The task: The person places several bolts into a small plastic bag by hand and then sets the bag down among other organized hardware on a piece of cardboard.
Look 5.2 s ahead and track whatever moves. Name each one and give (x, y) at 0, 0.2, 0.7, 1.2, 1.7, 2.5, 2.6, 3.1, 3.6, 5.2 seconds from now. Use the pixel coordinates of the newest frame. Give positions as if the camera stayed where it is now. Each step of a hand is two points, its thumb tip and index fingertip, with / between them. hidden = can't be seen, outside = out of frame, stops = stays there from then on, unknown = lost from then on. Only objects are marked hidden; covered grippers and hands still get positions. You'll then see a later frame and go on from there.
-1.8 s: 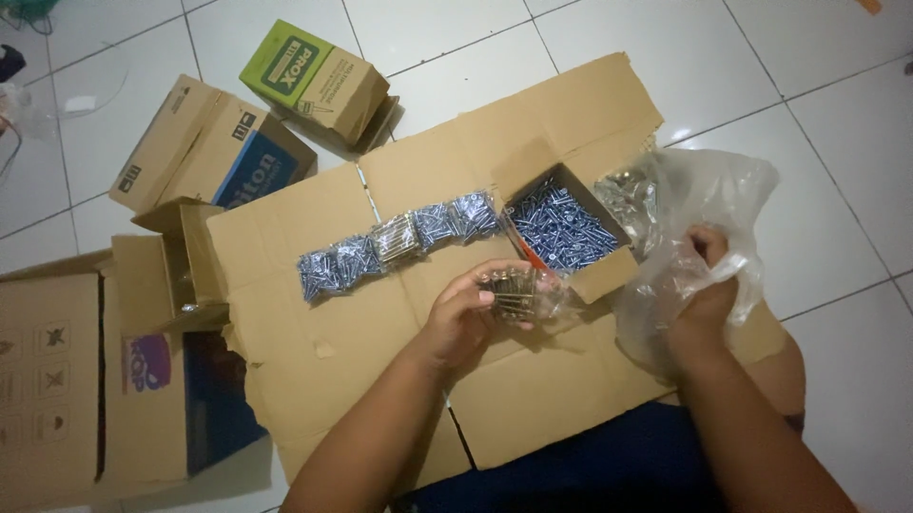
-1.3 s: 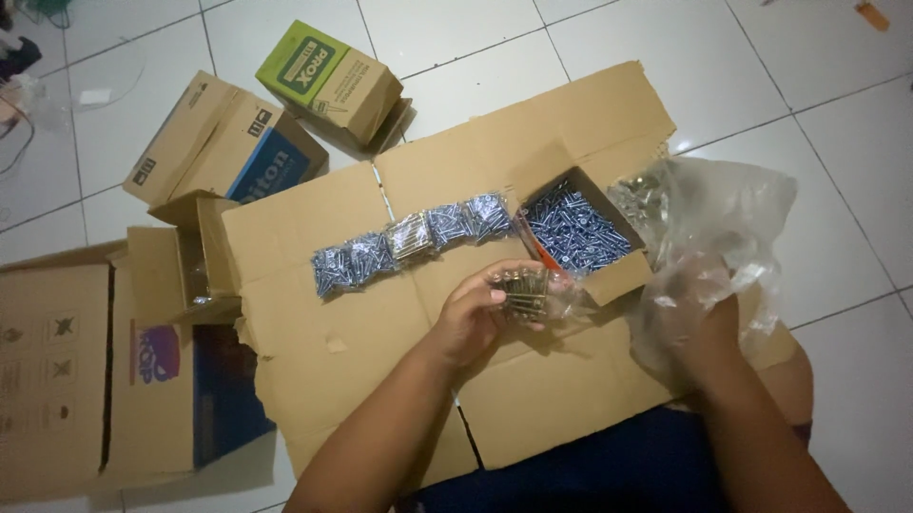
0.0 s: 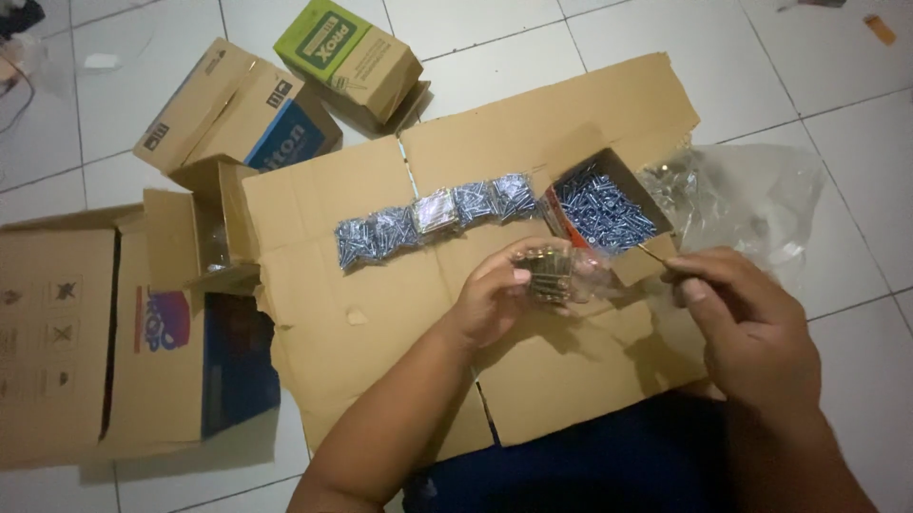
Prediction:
small clear plastic bag of brass bolts: (556, 274) (559, 277) (575, 289) (577, 290) (584, 296) (583, 300) (582, 298) (581, 297) (572, 288) (554, 266)
long brass bolt: (653, 256) (651, 267) (644, 282) (630, 283) (598, 288) hidden hidden hidden hidden hidden
left hand: (531, 275)/(563, 250) (534, 281)/(567, 254) (550, 304)/(581, 261) (553, 309)/(588, 258) (563, 316)/(599, 264) (567, 319)/(598, 267) (567, 317)/(598, 267) (567, 314)/(597, 265) (560, 297)/(583, 262) (539, 256)/(555, 245)
right hand: (681, 287)/(668, 268) (666, 297)/(673, 269) (651, 299)/(650, 277) (654, 289)/(654, 277) (619, 296)/(615, 278) (618, 301)/(604, 276) (615, 301)/(605, 277) (613, 300)/(602, 276) (643, 309)/(615, 282) (705, 286)/(706, 264)

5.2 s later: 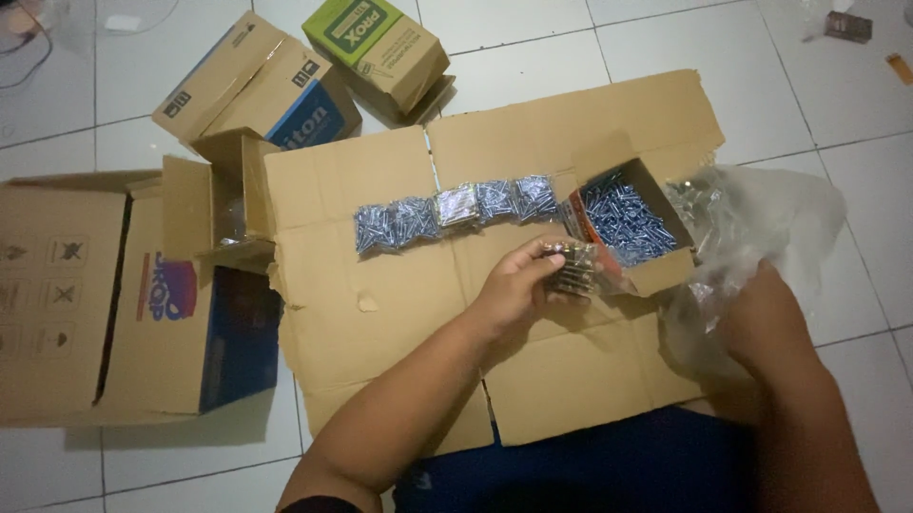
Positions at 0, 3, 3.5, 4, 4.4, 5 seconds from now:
small clear plastic bag of brass bolts: (575, 269) (554, 255) (558, 255) stops
left hand: (562, 258)/(577, 248) (545, 246)/(558, 231) stops

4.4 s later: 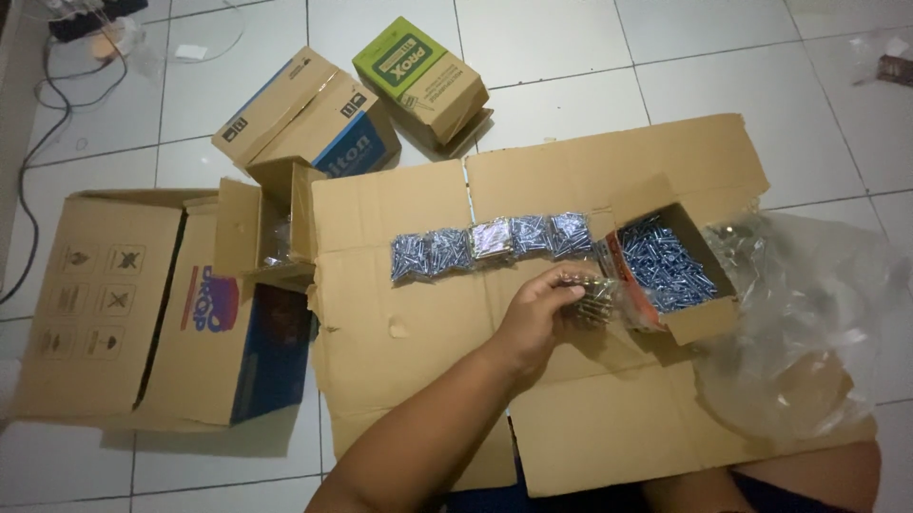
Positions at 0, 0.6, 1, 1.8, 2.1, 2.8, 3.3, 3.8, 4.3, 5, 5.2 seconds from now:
small clear plastic bag of brass bolts: (593, 299) (594, 302) (594, 301) (609, 297) (609, 300) (608, 298) (608, 306) (631, 341) (642, 341) (639, 343) (636, 345)
long brass bolt: hidden hidden hidden hidden hidden hidden outside (702, 348) (675, 336) hidden hidden
left hand: (579, 295)/(595, 281) (582, 295)/(596, 280) (585, 294)/(597, 280) (598, 302)/(608, 279) (590, 303)/(604, 277) (582, 305)/(605, 277) (585, 308)/(606, 284) (610, 342)/(638, 319) (613, 342)/(641, 316) (621, 333)/(650, 323) (618, 326)/(647, 321)
right hand: (767, 509)/(754, 506) (752, 481)/(742, 481) (729, 495)/(718, 497) (765, 320)/(758, 334) (764, 322)/(749, 333) (714, 349)/(724, 351) outside (720, 357)/(725, 348) (690, 342)/(694, 323) (679, 339)/(675, 334) (662, 338)/(671, 344)

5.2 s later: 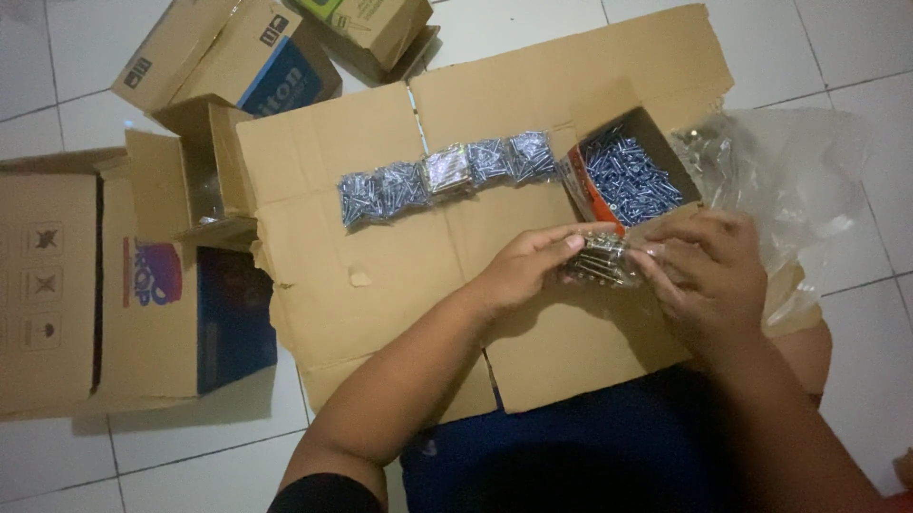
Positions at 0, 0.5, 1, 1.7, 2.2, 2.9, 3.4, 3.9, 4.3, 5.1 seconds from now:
small clear plastic bag of brass bolts: (603, 258) (597, 254) (598, 255) (600, 257) (594, 261) (594, 258) (597, 253) (591, 240) (587, 231) (583, 242)
left hand: (583, 240)/(614, 232) (575, 238)/(598, 230) (580, 237)/(608, 231) (582, 251)/(613, 228) (593, 252)/(614, 245) (589, 253)/(605, 239) (592, 244)/(608, 237) (585, 237)/(598, 219) (595, 249)/(594, 218) (609, 253)/(611, 235)
right hand: (629, 247)/(638, 252) (634, 263)/(632, 239) (627, 253)/(636, 243) (624, 254)/(633, 250) (615, 272)/(614, 261) (616, 262)/(621, 247) (625, 257)/(622, 246) (643, 236)/(635, 219) (627, 235)/(671, 157) (614, 218)/(590, 194)

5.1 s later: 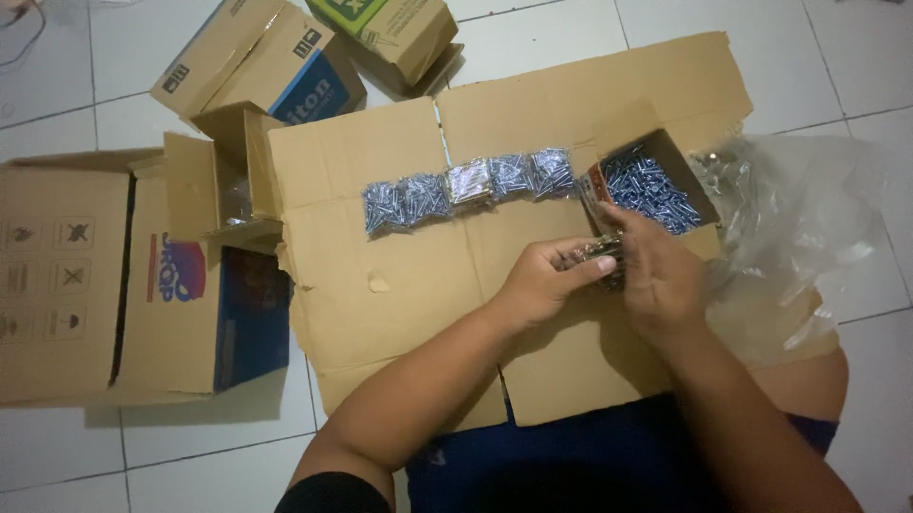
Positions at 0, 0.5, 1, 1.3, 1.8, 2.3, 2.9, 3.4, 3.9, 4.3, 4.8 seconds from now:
small clear plastic bag of brass bolts: (602, 258) (583, 250) (561, 238) (578, 227) (580, 205) (567, 204) (527, 183) (523, 172) (521, 176) (549, 190) (534, 172)
left hand: (627, 270)/(629, 252) (590, 243)/(595, 235) (572, 216)/(582, 216) (564, 228)/(577, 205) (562, 240)/(572, 192) (543, 208)/(549, 201) (495, 191)/(503, 175) (505, 190)/(504, 170) (514, 199)/(500, 175) (529, 212)/(535, 192) (499, 194)/(504, 173)
right hand: (633, 235)/(610, 212) (572, 249)/(567, 198) (555, 262)/(571, 183) (562, 252)/(591, 173) (592, 230)/(590, 187) (589, 207)/(589, 169) (542, 183)/(543, 186) (532, 167)/(538, 174) (539, 176)/(535, 185) (552, 175)/(550, 161) (546, 173)/(544, 145)

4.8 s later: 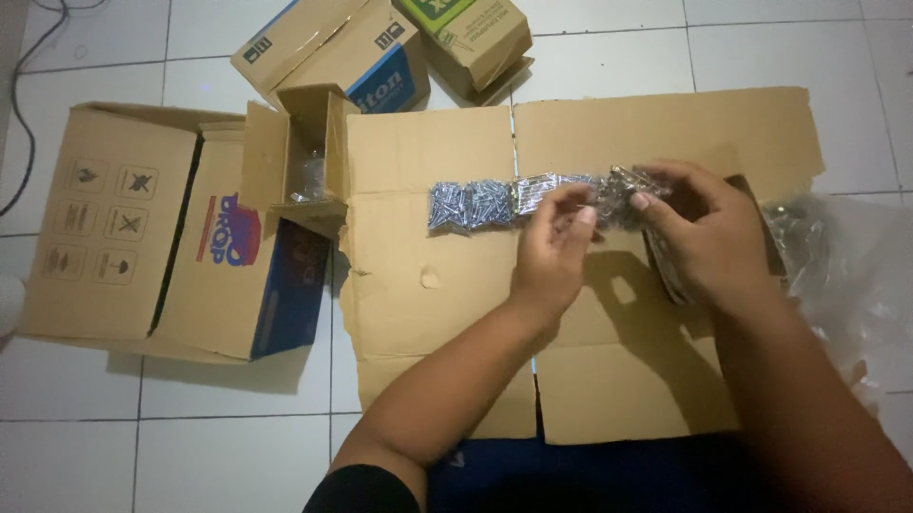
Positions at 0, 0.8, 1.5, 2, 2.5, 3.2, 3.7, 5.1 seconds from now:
small clear plastic bag of brass bolts: (625, 197) (657, 254) (636, 249) (653, 246) (645, 249) (644, 246) (637, 243) (627, 254)
left hand: (589, 212)/(592, 192) (658, 289)/(653, 231) (649, 260)/(641, 244) (653, 253)/(654, 230) (630, 241)/(640, 229) (643, 248)/(650, 233) (638, 244)/(643, 229) (610, 212)/(639, 239)
right hand: (636, 200)/(638, 172) (685, 234)/(664, 240) (660, 264)/(650, 250) (693, 244)/(682, 226) (667, 255)/(670, 243) (670, 246)/(673, 249) (659, 257)/(670, 242) (636, 269)/(638, 249)

